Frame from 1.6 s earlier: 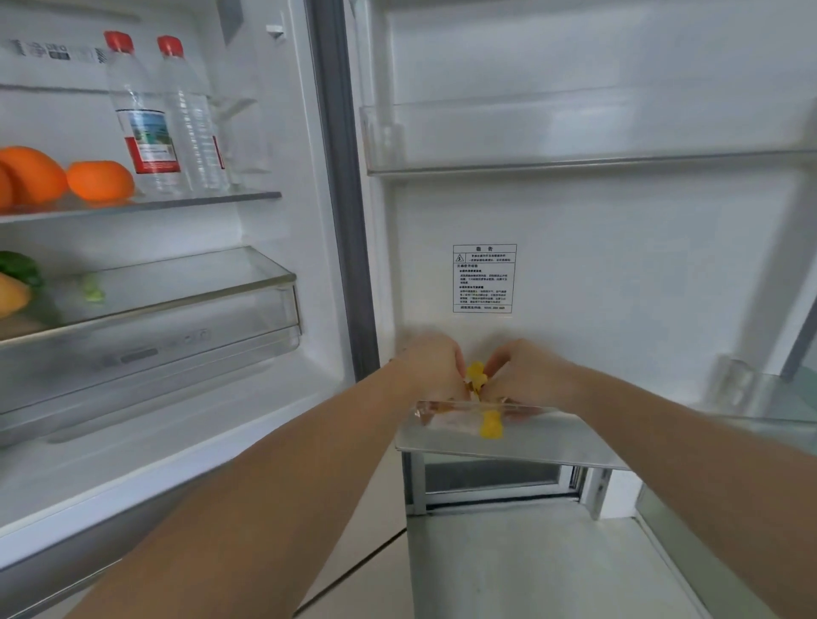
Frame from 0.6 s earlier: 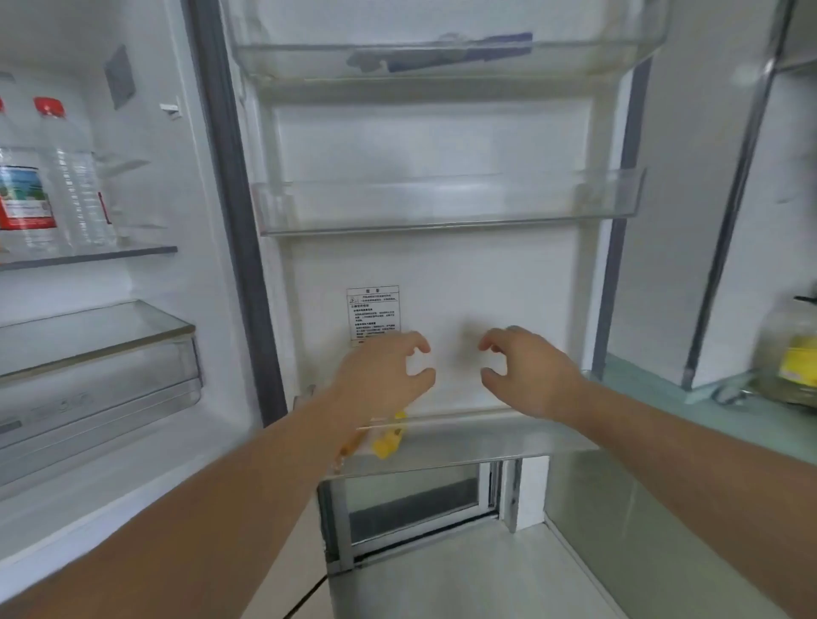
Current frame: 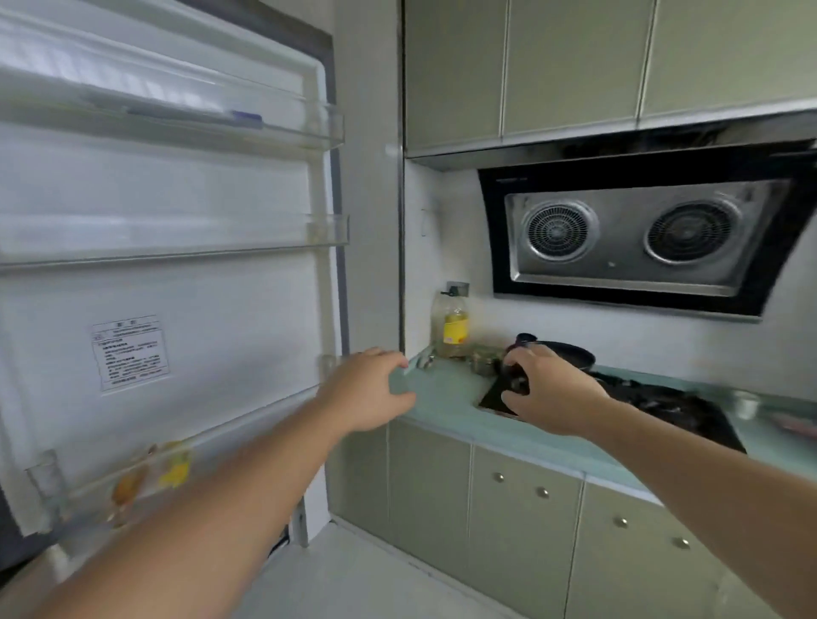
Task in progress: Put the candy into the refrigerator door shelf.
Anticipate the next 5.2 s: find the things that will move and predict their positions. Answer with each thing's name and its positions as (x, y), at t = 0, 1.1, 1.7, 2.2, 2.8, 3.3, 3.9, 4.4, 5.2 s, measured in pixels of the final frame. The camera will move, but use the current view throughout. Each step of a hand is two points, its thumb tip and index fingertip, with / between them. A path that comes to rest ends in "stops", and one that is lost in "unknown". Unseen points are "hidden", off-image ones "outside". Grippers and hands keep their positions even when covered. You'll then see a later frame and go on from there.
left hand: (413, 393)/(409, 362) outside outside outside outside outside outside outside outside

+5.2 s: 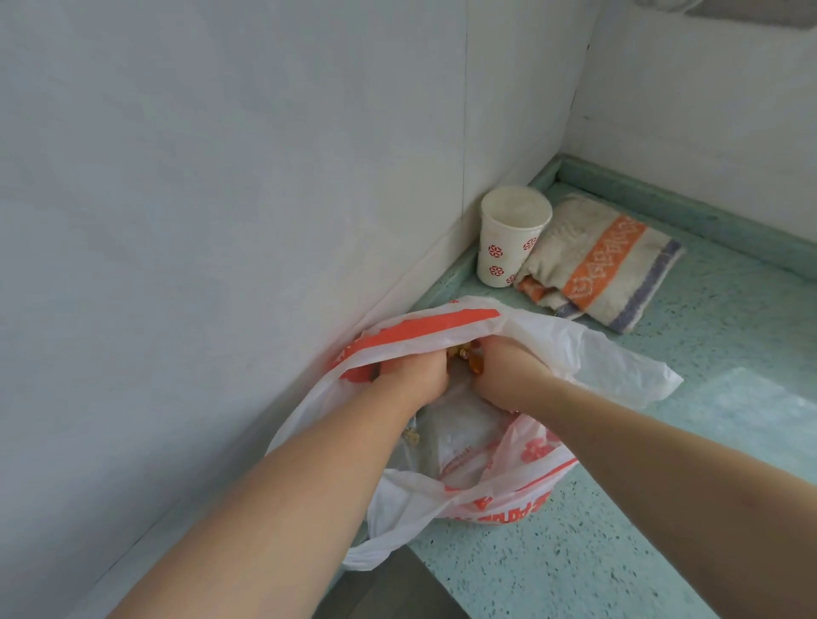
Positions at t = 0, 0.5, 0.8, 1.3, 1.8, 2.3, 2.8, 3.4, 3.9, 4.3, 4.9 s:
yellow wrapped candy: (457, 354) (492, 363) (495, 383) hidden hidden hidden hidden hidden hidden hidden hidden
orange wrapped candy: (476, 362) (562, 360) (722, 458) hidden hidden hidden hidden hidden hidden hidden hidden
left hand: (448, 354)/(440, 328) (503, 371)/(473, 386) (526, 419)/(504, 387) unknown
right hand: (468, 365)/(469, 348) (535, 358)/(550, 380) (663, 423)/(685, 501) unknown

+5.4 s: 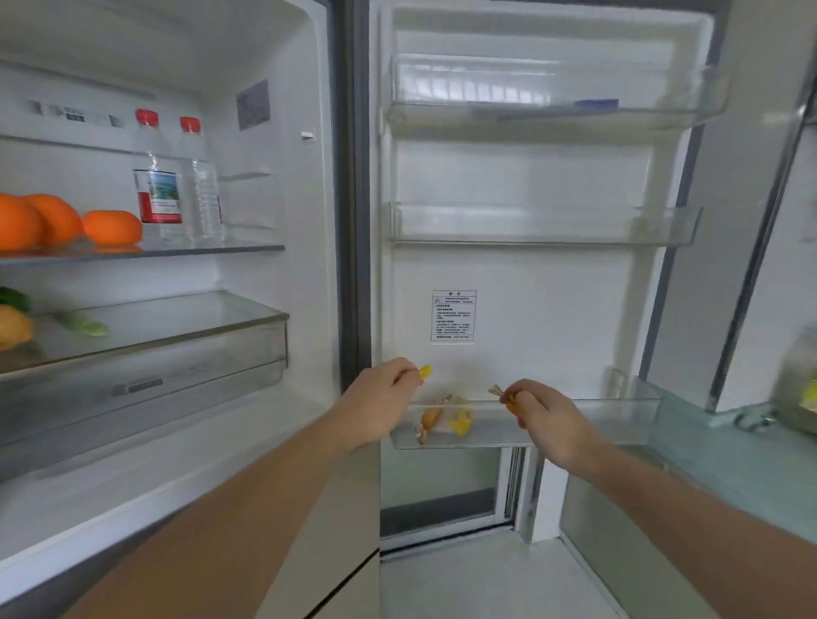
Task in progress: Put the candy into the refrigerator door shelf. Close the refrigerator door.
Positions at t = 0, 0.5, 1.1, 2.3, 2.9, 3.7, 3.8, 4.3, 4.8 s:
yellow wrapped candy: (421, 375) (458, 359) (483, 410) hidden hidden hidden hidden hidden hidden
orange wrapped candy: (512, 403) (516, 356) (515, 392) hidden (526, 428) hidden hidden hidden hidden
left hand: (414, 367)/(422, 386) (461, 353)/(462, 365) (497, 396)/(483, 378) (527, 411)/(534, 390) outside unknown
right hand: (518, 395)/(502, 410) (513, 351)/(511, 359) (503, 390)/(504, 376) (593, 426)/(593, 399) unknown

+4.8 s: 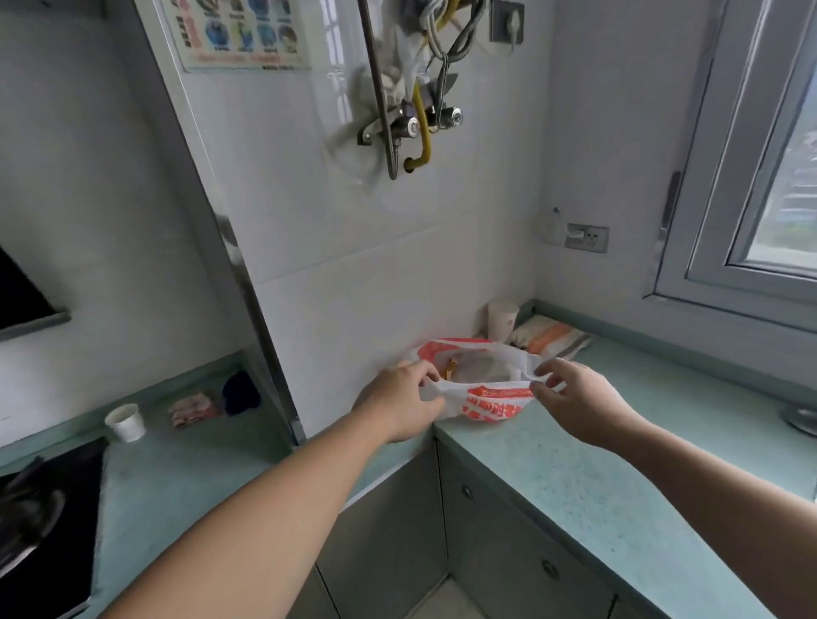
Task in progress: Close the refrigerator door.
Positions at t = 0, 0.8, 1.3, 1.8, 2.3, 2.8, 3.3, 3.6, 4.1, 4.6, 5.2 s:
blue wrapped candy: hidden hidden (447, 382) (453, 385) (457, 380) (475, 332) (523, 290) (655, 265) hidden hidden hidden
orange wrapped candy: (451, 370) (451, 370) (451, 370) (456, 379) (490, 380) (524, 332) (599, 319) outside hidden hidden hidden
left hand: (443, 395)/(441, 377) (455, 368)/(456, 361) (451, 388)/(440, 369) (455, 388)/(452, 383) (449, 383)/(461, 375) (486, 330)/(479, 337) (530, 290)/(530, 305) (656, 267)/(651, 290) unknown
right hand: (528, 378)/(531, 371) (490, 358)/(480, 359) (459, 365)/(451, 365) (462, 378)/(455, 379) (494, 378)/(486, 380) (519, 329)/(520, 341) (586, 308)/(590, 329) (759, 305)/(782, 340) unknown

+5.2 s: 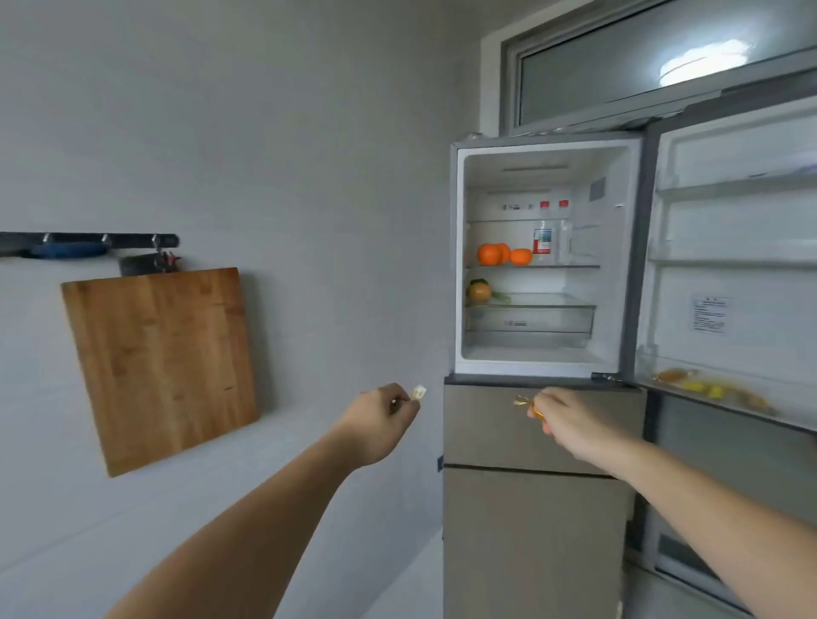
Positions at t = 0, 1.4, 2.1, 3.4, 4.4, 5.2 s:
refrigerator door: (760, 264) (760, 264) (760, 264) (750, 266) (625, 269) (555, 241)
blue wrapped candy: (412, 397) (748, 346) (786, 391) hidden hidden hidden
orange wrapped candy: (536, 411) (795, 348) (799, 392) (691, 384) hidden hidden
left hand: (419, 395)/(408, 418) (752, 352)/(755, 342) (789, 381)/(788, 380) outside/(816, 405) (605, 344)/(599, 317) (478, 308)/(476, 295)
right hand: (540, 400)/(535, 417) (811, 354)/(804, 358) (815, 387)/outside outside (589, 352)/(609, 314) (489, 323)/(489, 286)

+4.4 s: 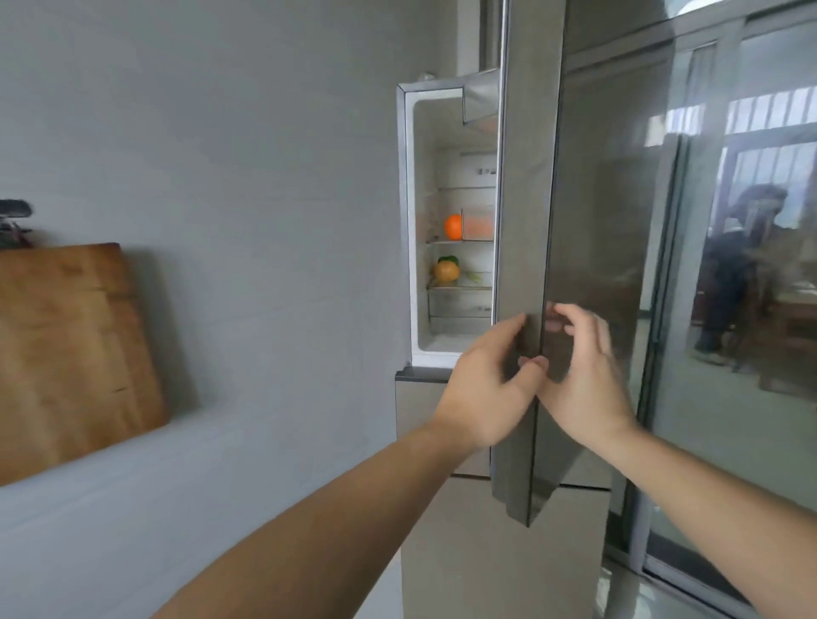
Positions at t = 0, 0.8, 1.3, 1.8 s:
refrigerator door: (587, 243) (505, 207) (502, 211) (499, 212)
left hand: (535, 357)/(533, 315) (406, 295)/(408, 278) (395, 295)/(385, 270) (399, 300)/(393, 272)
right hand: (524, 362)/(554, 309) (427, 313)/(426, 265) (436, 320)/(426, 278) (429, 303)/(422, 267)

